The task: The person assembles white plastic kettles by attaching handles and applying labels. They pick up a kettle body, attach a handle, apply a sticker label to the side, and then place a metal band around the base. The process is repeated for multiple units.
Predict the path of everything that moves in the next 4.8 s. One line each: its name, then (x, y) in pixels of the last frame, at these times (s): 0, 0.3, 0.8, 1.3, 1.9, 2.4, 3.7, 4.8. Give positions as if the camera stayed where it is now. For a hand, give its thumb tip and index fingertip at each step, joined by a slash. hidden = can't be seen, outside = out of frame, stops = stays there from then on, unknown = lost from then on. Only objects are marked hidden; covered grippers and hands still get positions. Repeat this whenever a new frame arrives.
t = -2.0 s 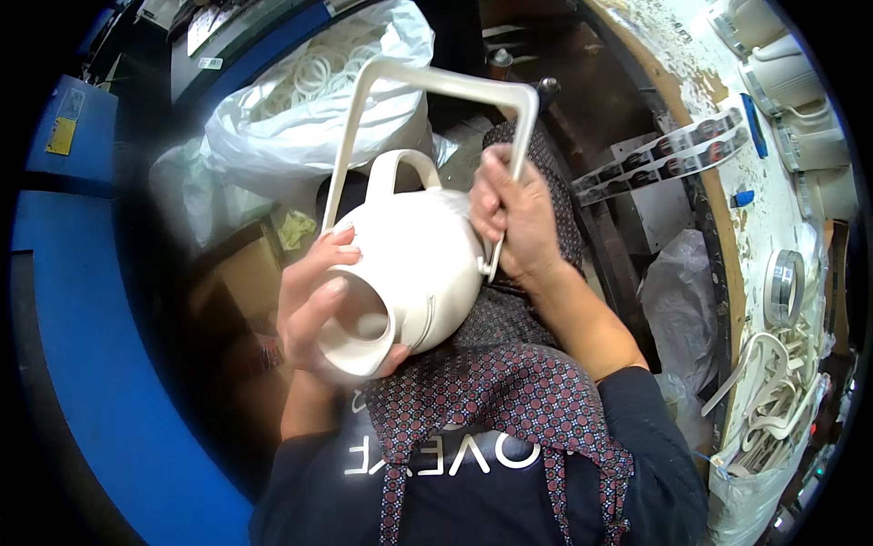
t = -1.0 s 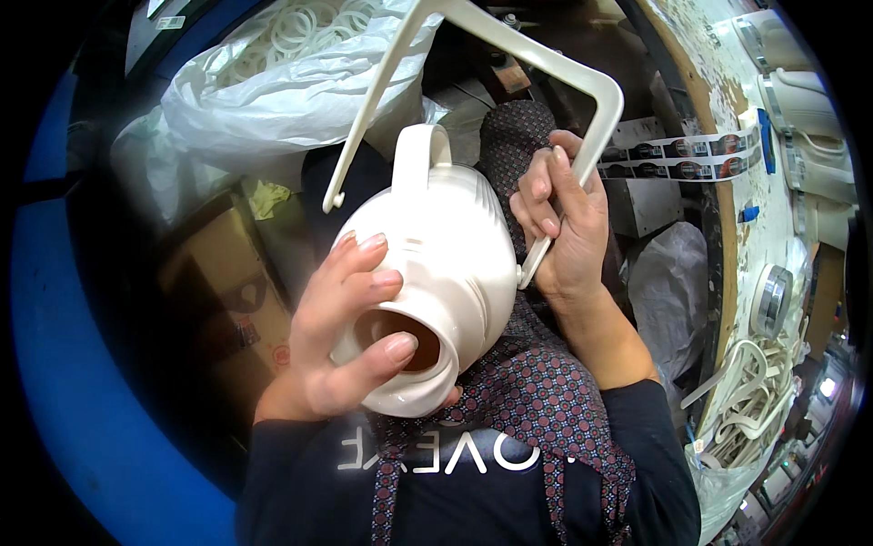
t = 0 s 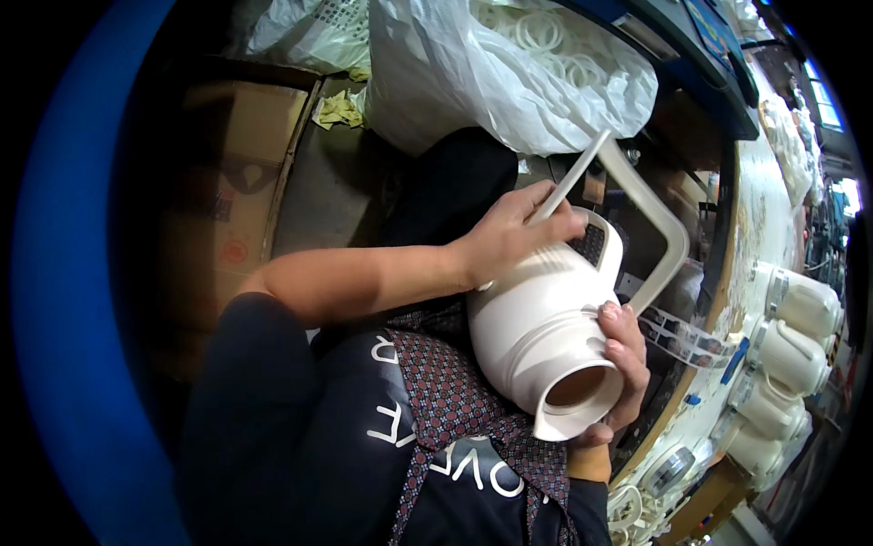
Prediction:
white plastic kettle body: (546, 328) (509, 277) (738, 404) (748, 447) (737, 436) stops
white U-shaped carry handle: (641, 191) (636, 95) (698, 473) hidden hidden hidden hidden hidden
white plastic kettle body: hidden hidden hidden hidden hidden (212, 204) (254, 206) (787, 400)
printed sticker label: hidden hidden hidden hidden (711, 333) hidden hidden (723, 385)
left hand: (573, 236)/(574, 218) (510, 183)/(527, 198) (507, 254)/(516, 245) (479, 209)/(482, 208) (494, 227)/(496, 221) (529, 260)/(537, 250) (257, 159)/(249, 147) (605, 437)/(719, 396)
right hand: (601, 442)/(609, 337) (570, 390)/(661, 386) (720, 484)/(724, 475) (742, 417)/(746, 447) (715, 335)/(719, 335) (689, 367)/(683, 372) (570, 279)/(580, 284) (691, 375)/(757, 416)

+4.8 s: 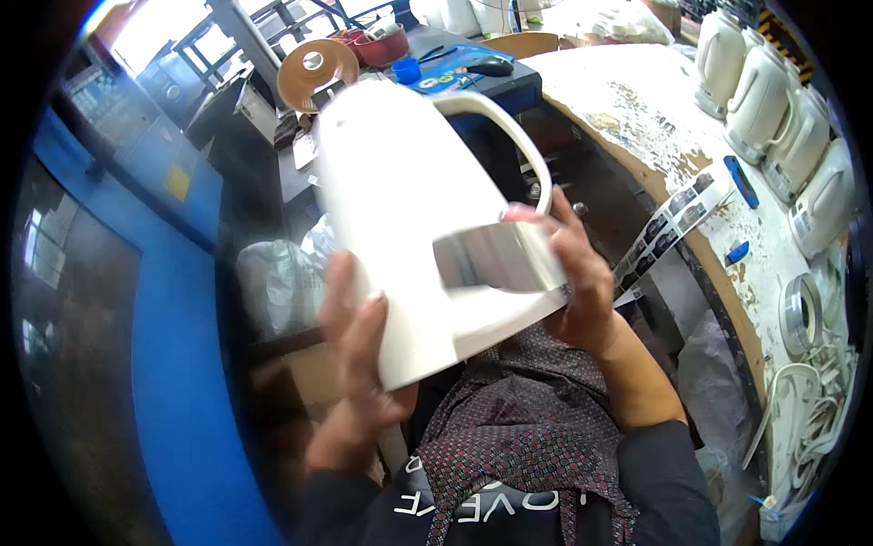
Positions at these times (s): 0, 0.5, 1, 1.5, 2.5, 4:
white plastic kettle body: (423, 232) (480, 290) (474, 292) (478, 292) (480, 288) (465, 292)
printed sticker label: (498, 258) (529, 351) (484, 375) (497, 366) (499, 367) hidden
left hand: (435, 350)/(375, 286) (462, 372)/(435, 322) (453, 372)/(460, 367) (476, 363)/(465, 370) (475, 381)/(450, 359) (491, 319)/(460, 252)
right hand: (518, 276)/(529, 231) (542, 341)/(550, 338) (506, 369)/(512, 371) (512, 363)/(526, 364) (507, 344)/(529, 298) (468, 258)/(492, 248)

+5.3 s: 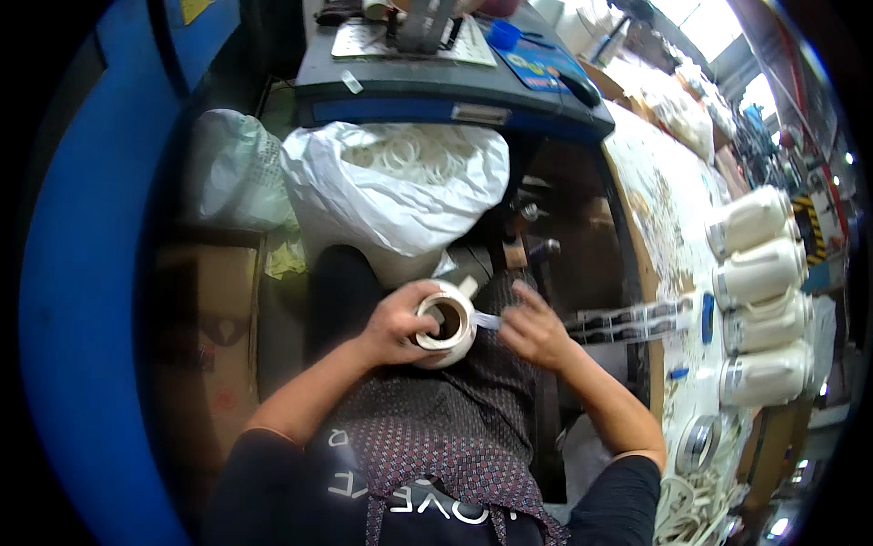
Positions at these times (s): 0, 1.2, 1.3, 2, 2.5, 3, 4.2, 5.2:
white plastic kettle body: (443, 325) (517, 374) (511, 372) (520, 265) outside outside stops
white plastic kettle body: outside outside outside outside outside (226, 138) (387, 300) (406, 302)
left hand: (443, 347)/(433, 331) (515, 414)/(557, 338) (508, 412)/(540, 361) (391, 116)/(403, 132) outside (238, 203)/(238, 190) (320, 182)/(333, 176) (338, 178)/(345, 165)
right hand: (509, 331)/(513, 332) (509, 401)/(506, 391) (514, 411)/(511, 403) (575, 294)/(584, 272) outside (468, 2)/outside (526, 398)/(538, 377) (453, 524)/(467, 532)

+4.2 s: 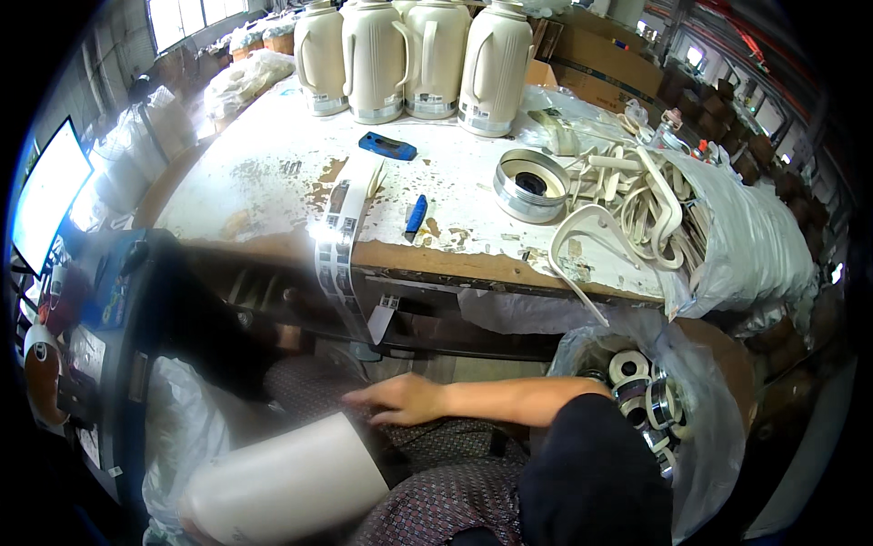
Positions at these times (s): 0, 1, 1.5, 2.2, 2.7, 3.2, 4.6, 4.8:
white plastic kettle body: (286, 485) (286, 475) (275, 465) (240, 512) (249, 505) (249, 483) (219, 500) (240, 472)
white kettle base with chrome band: hidden (573, 458) (455, 354) (262, 453) (313, 423) (299, 415) hidden hidden
left hand: (183, 508)/(183, 491) (176, 500)/(172, 486) (186, 517)/(188, 494) outside outside outside (174, 542)/(162, 525) (210, 479)/(200, 488)
right hand: (379, 418)/(361, 400) (563, 443)/(581, 427) (468, 388)/(443, 323) (322, 505)/(256, 436) (309, 382)/(270, 345) (342, 425)/(289, 388) (440, 325)/(450, 265) (601, 300)/(610, 283)

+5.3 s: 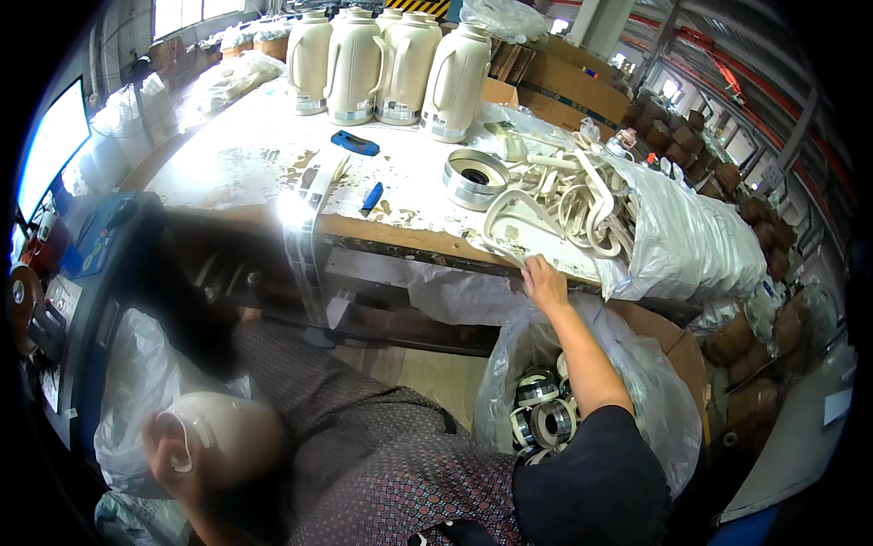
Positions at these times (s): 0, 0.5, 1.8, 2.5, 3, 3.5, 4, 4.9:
white plastic kettle body: (221, 440) (248, 415) (177, 433) (179, 436) (225, 436) (322, 110) (422, 82) (386, 76)
white U-shaped carry handle: (502, 205) (194, 379) (167, 368) (164, 357) (137, 397) (389, 166) (456, 70) (411, 67)
white kettle base with chrome band: hidden hidden hidden hidden hidden (273, 247) (413, 132) (387, 123)
left hand: (194, 444)/(183, 449) (221, 421)/(196, 394) (190, 427)/(186, 413) (192, 417)/(204, 418) (174, 432)/(177, 425) (234, 420)/(237, 415) (269, 439)/(269, 438) (277, 428)/(272, 420)
right hand: (523, 270)/(528, 260) (322, 425)/(302, 408) (216, 359)/(217, 361) (247, 440)/(220, 427) (250, 449)/(218, 402) (390, 129)/(384, 140) (440, 88)/(457, 93) (329, 183)/(333, 175)

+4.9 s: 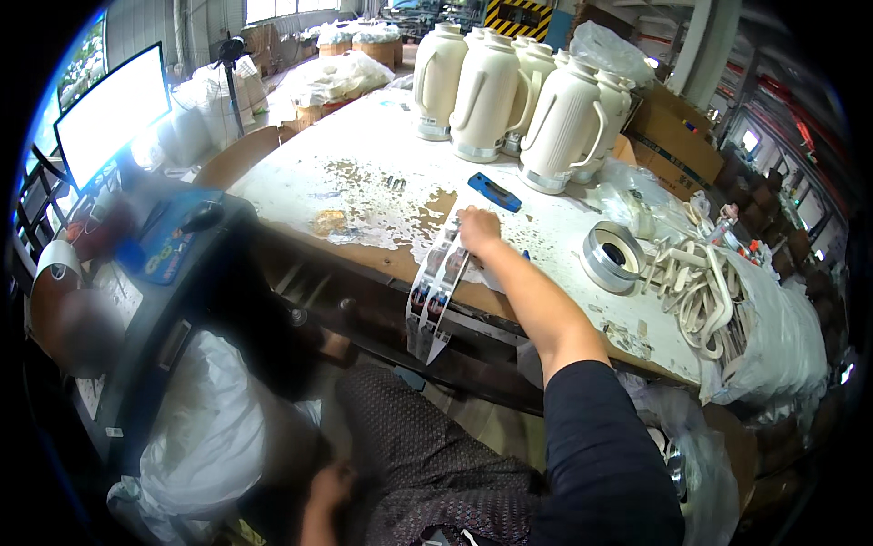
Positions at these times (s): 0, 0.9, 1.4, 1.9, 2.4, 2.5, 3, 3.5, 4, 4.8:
printed sticker label: (452, 229) (333, 453) (334, 458) (334, 462) (335, 466) (333, 464) (331, 459) (329, 466) (358, 410) hidden
left hand: (354, 475)/(348, 465) (337, 478)/(339, 477) (343, 476)/(343, 482) (344, 478)/(343, 483) (330, 473)/(335, 469) (326, 472)/(330, 469) (321, 460)/(328, 466) (311, 463)/(313, 470) (259, 535)/(257, 536) outside
right hand: (456, 232)/(460, 223) (347, 467)/(332, 435) (344, 470)/(345, 460) (347, 473)/(349, 466) (345, 463)/(346, 456) (345, 461)/(347, 454) (349, 459)/(350, 455) (347, 453)/(347, 449) (380, 404)/(376, 399) (376, 414)/(372, 409)

